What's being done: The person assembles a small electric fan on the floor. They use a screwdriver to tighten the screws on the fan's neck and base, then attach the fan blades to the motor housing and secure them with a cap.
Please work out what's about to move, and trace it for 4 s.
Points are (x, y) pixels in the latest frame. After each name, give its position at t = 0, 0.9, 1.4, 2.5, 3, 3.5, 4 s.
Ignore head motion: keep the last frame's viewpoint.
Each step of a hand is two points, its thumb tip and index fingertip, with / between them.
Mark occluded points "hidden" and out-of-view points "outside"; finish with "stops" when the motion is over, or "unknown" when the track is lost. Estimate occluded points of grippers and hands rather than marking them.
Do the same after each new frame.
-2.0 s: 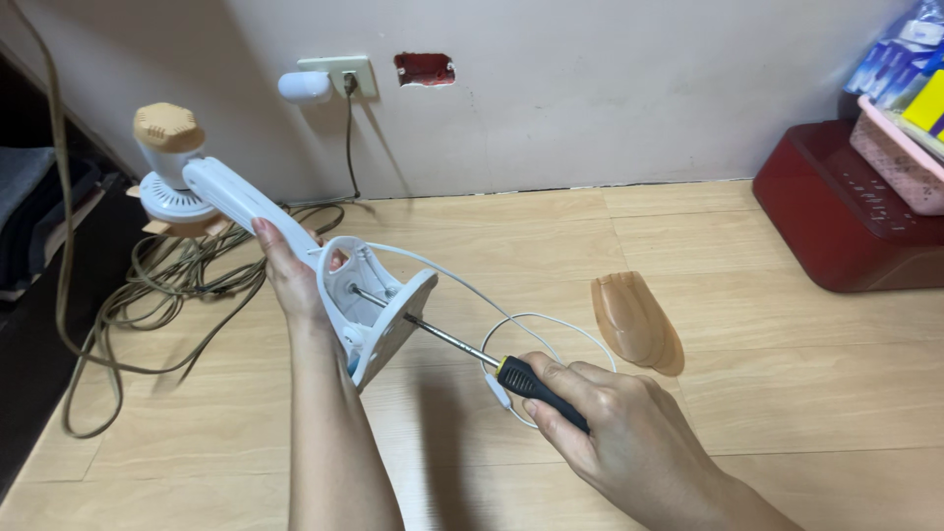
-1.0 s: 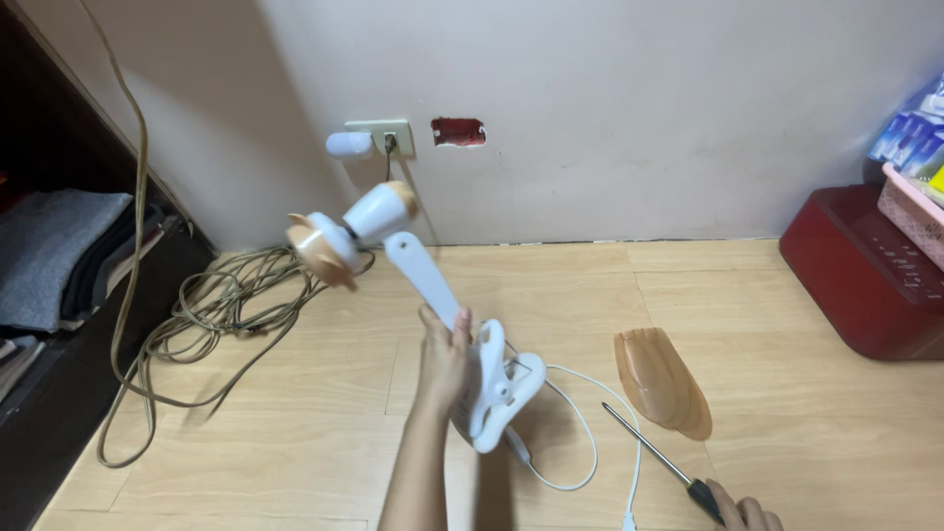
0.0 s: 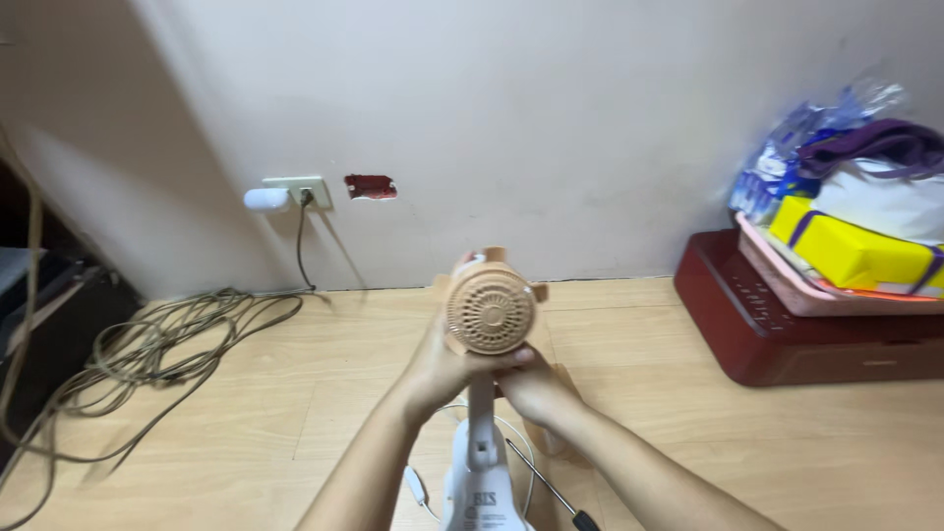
white clip fan body: (482, 398) (530, 454) (517, 467) (506, 479) (516, 477) (510, 468) (516, 467)
tan fan blade: hidden (576, 401) (556, 348) (594, 359) (618, 332) (609, 336) (627, 338)
left hand: (525, 360)/(462, 255) (544, 438)/(493, 348) (494, 451)/(458, 362) (487, 423)/(482, 375) (511, 402)/(495, 371) (496, 383)/(485, 362) (517, 413)/(483, 355)
right hand: (487, 368)/(472, 360) (547, 458)/(541, 429) (570, 353)/(571, 338) (582, 324)/(586, 304) (541, 344)/(546, 315) (554, 342)/(548, 334) (559, 347)/(553, 341)

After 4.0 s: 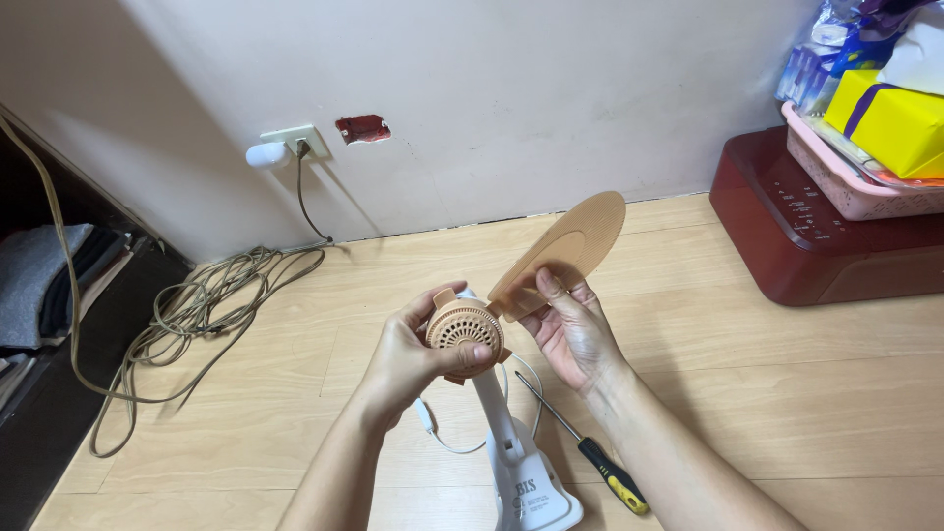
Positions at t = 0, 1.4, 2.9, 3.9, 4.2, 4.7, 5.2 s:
white clip fan body: (491, 398) (507, 410) (511, 420) (465, 420) (465, 423) (467, 425) (419, 429)
tan fan blade: (561, 254) (578, 267) (588, 259) (505, 272) (506, 279) (485, 267) (411, 274)
tan fan blade: (576, 348) (576, 348) (576, 348) (576, 348) (573, 324) (576, 326) (446, 396)
left hand: (486, 345)/(462, 287) (516, 357)/(448, 300) (524, 327)/(477, 313) (443, 359)/(405, 326) (449, 380)/(424, 340) (454, 368)/(415, 331) (384, 382)/(385, 351)
right hand: (544, 273)/(539, 267) (487, 378)/(504, 334) (564, 259)/(550, 259) (609, 363)/(608, 351) (572, 380)/(578, 360) (594, 359)/(604, 345) (545, 433)/(552, 384)

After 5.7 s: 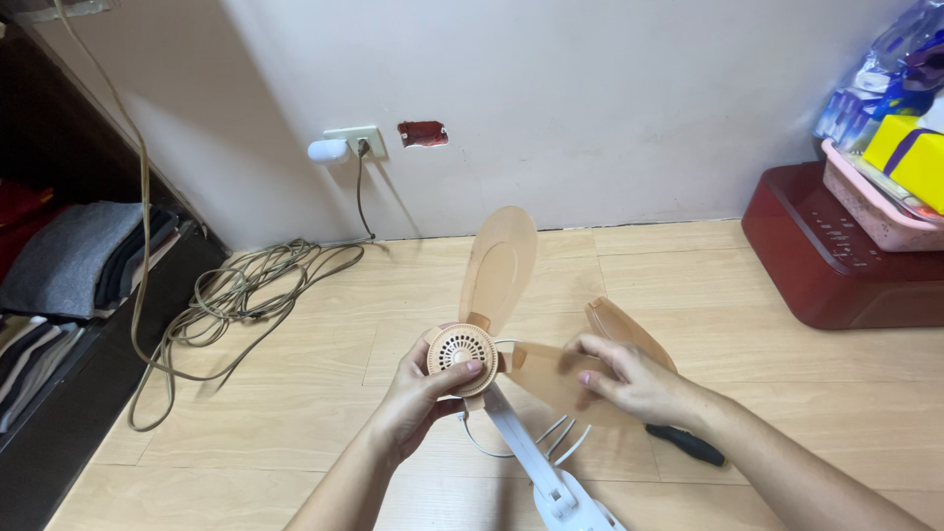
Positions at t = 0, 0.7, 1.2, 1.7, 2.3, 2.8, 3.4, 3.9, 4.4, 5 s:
white clip fan body: (503, 419) (523, 433) (531, 437) (536, 443) (503, 424) (492, 413) (490, 389) (492, 404) (495, 408) (507, 409)
tan fan blade: (499, 268) (532, 280) (544, 283) (553, 290) (475, 277) (396, 287) (338, 289) (350, 287) (355, 290) (382, 275)
tan fan blade: (572, 383) (598, 403) (605, 410) (611, 425) (555, 363) (502, 310) (462, 255) (479, 256) (482, 260) (511, 266)
tan fan blade: (631, 332) (631, 332) (631, 332) (631, 332) (631, 332) (621, 321) (644, 363) (559, 366) (561, 369) (576, 378)
left hand: (478, 361)/(466, 331) (503, 381)/(486, 340) (507, 370)/(494, 342) (506, 369)/(500, 352) (440, 347)/(448, 345) (410, 356)/(417, 343) (426, 335)/(425, 323) (424, 338)/(431, 325) (427, 344)/(430, 326) (456, 341)/(456, 327)
right hand: (581, 376)/(562, 363) (561, 396)/(555, 390) (554, 383)/(576, 404) (554, 394)/(580, 413) (629, 325)/(633, 324) (610, 379)/(615, 336) (661, 368)/(653, 337) (562, 359)/(552, 354) (564, 360)/(551, 355) (531, 368)/(532, 377)

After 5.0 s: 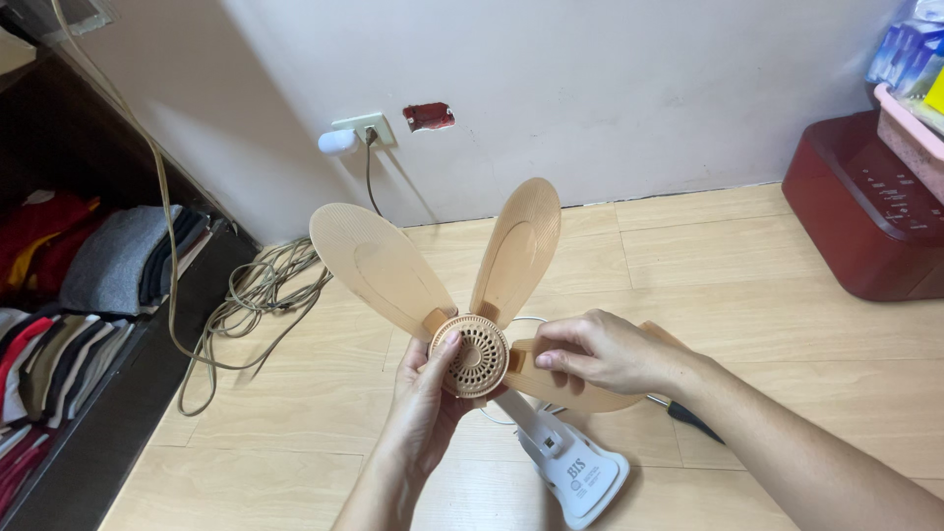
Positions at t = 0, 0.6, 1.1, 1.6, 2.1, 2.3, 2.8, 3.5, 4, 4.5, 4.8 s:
white clip fan body: (513, 406) (525, 416) (516, 400) (508, 394) (492, 389) (488, 380) (456, 374) (456, 383) (461, 389) (468, 392) (475, 391)
tan fan blade: (379, 268) (372, 300) (326, 334) (349, 345) (318, 396) (314, 387) (308, 351) (325, 334) (332, 334) (346, 334) (341, 339)
tan fan blade: (516, 254) (515, 265) (446, 242) (426, 248) (367, 266) (357, 259) (365, 245) (378, 238) (383, 238) (400, 236) (398, 239)
tan fan blade: (578, 378) (592, 381) (568, 299) (564, 295) (492, 257) (473, 242) (421, 255) (380, 262) (372, 274) (381, 272) (381, 269)
tan fan blade: (664, 339) (664, 339) (664, 339) (669, 344) (648, 317) (550, 317) (449, 403) (380, 403) (365, 413) (358, 413) (364, 395)
left hand: (456, 335)/(461, 319) (479, 345)/(478, 336) (432, 327)/(464, 322) (401, 340)/(461, 338) (429, 337)/(444, 333) (419, 319)/(440, 311) (396, 306)/(400, 290) (388, 304)/(408, 288) (400, 305)/(422, 290) (415, 305)/(435, 290) (415, 320)/(462, 311)
right hand: (540, 362)/(543, 371) (538, 368)/(560, 381) (613, 276)/(611, 278) (664, 396)/(692, 332) (635, 326)/(633, 308) (560, 354)/(558, 307) (487, 355)/(503, 361) (476, 356)/(478, 346) (474, 353)/(484, 363) (474, 355)/(493, 370) (466, 346)/(479, 345)

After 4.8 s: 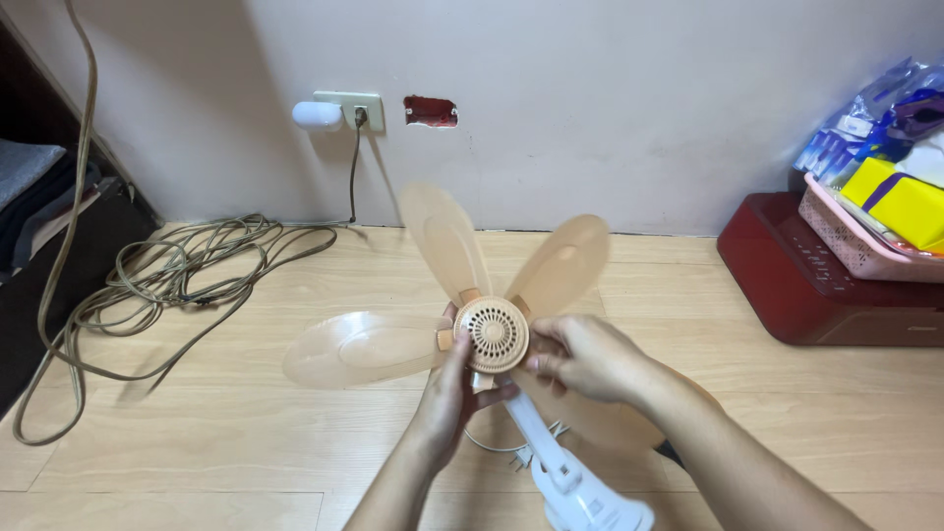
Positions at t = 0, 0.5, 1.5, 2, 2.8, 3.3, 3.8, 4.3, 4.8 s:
white clip fan body: (524, 410) (541, 431) (490, 397) (492, 398) (505, 399) (507, 402) (511, 403) (516, 431) (549, 350)
tan fan blade: (361, 348) (420, 475) (414, 444) (415, 450) (457, 471) (456, 484) (469, 481) (452, 477) (456, 332)
tan fan blade: (444, 242) (377, 342) (323, 380) (330, 381) (347, 382) (347, 386) (354, 388) (363, 350) (498, 211)
tan fan blade: (562, 267) (490, 263) (392, 280) (393, 286) (424, 268) (426, 275) (435, 271) (469, 237) (634, 199)
tan fan blade: (593, 401) (609, 331) (495, 290) (493, 287) (539, 290) (544, 297) (553, 295) (602, 297) (695, 341)
tan fan blade: (699, 395) (699, 395) (651, 377) (659, 402) (578, 419) (581, 426) (588, 428) (602, 449) (563, 432)
left hand: (468, 331)/(496, 326) (412, 412)/(372, 358) (407, 350)/(431, 349) (409, 347)/(429, 344) (464, 348)/(465, 333) (466, 359)/(460, 337) (482, 362)/(476, 339) (501, 366)/(506, 326) (436, 417)/(429, 398)
right hand: (525, 362)/(530, 361) (540, 369)/(538, 368) (645, 408)/(670, 382) (661, 424)/(663, 386) (549, 398)/(554, 397) (550, 404)/(555, 402) (554, 396)/(564, 407) (553, 406)/(543, 392) (560, 352)/(543, 336)

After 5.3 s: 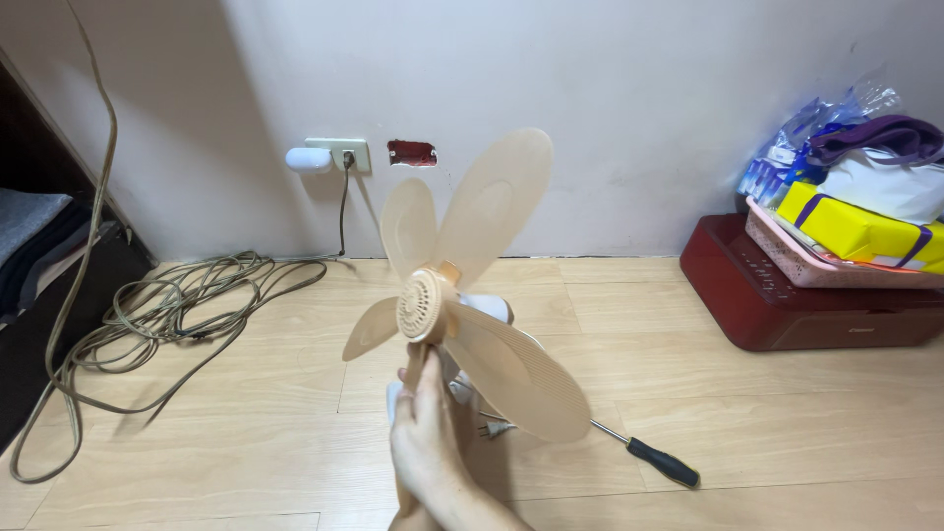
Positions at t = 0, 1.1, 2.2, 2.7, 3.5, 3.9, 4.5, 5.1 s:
white clip fan body: (450, 347) (421, 346) (438, 359) (452, 358) (463, 330) (489, 346) (469, 370) (477, 395)
tan fan blade: (376, 327) (374, 340) (457, 323) (473, 318) hidden hidden hidden hidden
tan fan blade: (409, 226) (369, 239) (477, 236) (490, 210) (376, 183) (389, 208) hidden hidden
tan fan blade: (494, 204) (287, 195) (406, 165) (409, 142) (291, 169) (341, 208) (398, 194) (464, 236)
tan fan blade: (519, 376) (220, 317) (304, 227) (297, 236) (275, 373) (359, 428) (379, 400) (394, 443)
tan fan blade: hidden (318, 399) (341, 330) (359, 330) (370, 379) (409, 389) hidden hidden
left hand: (469, 407)/(454, 385) (443, 348)/(446, 354) (421, 329)/(455, 342) (423, 328)/(468, 343) (478, 323)/(465, 314) (487, 328)/(467, 305) (476, 344)/(461, 313) (498, 389)/(478, 347)
right hand: (402, 390)/(430, 343) (546, 373)/(550, 361) (472, 502)/(449, 430) (489, 492)/(468, 450) (526, 375)/(558, 368) (540, 377)/(574, 356) (550, 398)/(567, 401) (474, 385)/(478, 343)

